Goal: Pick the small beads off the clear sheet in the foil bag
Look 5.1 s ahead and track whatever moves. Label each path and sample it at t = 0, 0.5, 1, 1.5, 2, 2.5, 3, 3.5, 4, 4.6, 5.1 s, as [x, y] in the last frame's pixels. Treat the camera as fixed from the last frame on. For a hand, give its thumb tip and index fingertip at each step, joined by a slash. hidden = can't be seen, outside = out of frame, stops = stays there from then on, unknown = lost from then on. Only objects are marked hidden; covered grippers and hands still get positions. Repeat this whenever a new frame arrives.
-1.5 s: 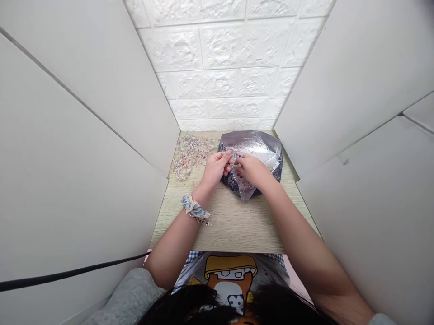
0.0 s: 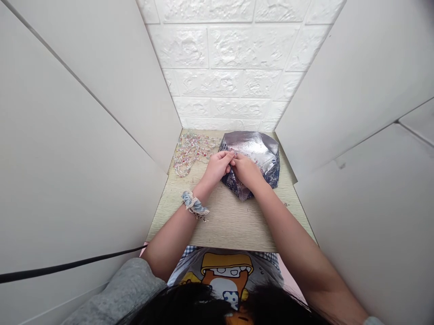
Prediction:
right hand: [233, 164]/[231, 169] [244, 149]/[243, 153] [241, 151]/[239, 154] [239, 153]/[238, 156] [238, 153]/[237, 157] [237, 154]/[237, 157] [235, 156]/[235, 158] [235, 155]/[236, 159] [239, 152]/[240, 159] [244, 158]/[243, 166] [243, 176]/[240, 180]

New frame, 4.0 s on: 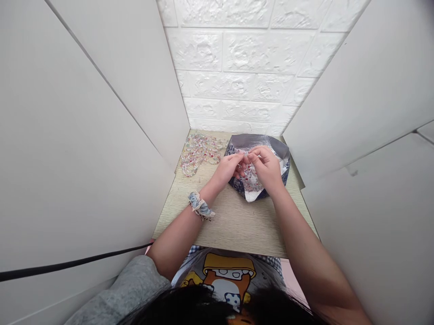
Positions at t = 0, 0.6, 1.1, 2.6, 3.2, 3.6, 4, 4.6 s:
left hand: [245, 151]/[247, 164] [251, 159]/[251, 165] [239, 155]/[243, 160] [249, 160]/[248, 169] stops
right hand: [249, 154]/[250, 161] [252, 161]/[252, 168] [250, 179]/[247, 182] [249, 157]/[248, 159] [247, 160]/[245, 160] [246, 162]/[247, 163] [246, 165]/[246, 167] [251, 160]/[250, 165]

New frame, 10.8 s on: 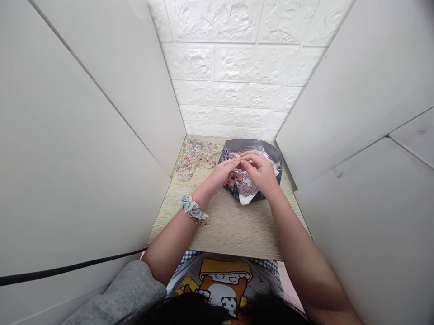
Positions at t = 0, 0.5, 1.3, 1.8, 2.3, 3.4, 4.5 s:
left hand: [242, 160]/[246, 165] [236, 158]/[239, 162] [239, 164]/[242, 169] [243, 164]/[244, 171] [242, 165]/[242, 171] [243, 165]/[240, 174] [243, 166]/[243, 175]
right hand: [243, 162]/[239, 163] [244, 178]/[244, 183] [246, 166]/[245, 170] [246, 162]/[245, 161] [245, 162]/[244, 161] stops

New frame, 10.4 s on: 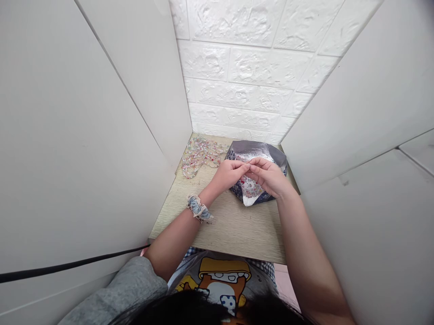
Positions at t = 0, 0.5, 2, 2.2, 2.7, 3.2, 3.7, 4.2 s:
left hand: [251, 165]/[246, 178] [250, 161]/[250, 169] [245, 162]/[244, 168] [245, 164]/[244, 169] [244, 159]/[245, 165] [250, 163]/[250, 168] stops
right hand: [252, 166]/[251, 166] [249, 167]/[250, 168] [246, 180]/[243, 181] [247, 180]/[244, 182] [246, 177]/[244, 180] [252, 160]/[250, 160] [249, 163]/[249, 161] [248, 163]/[248, 162]

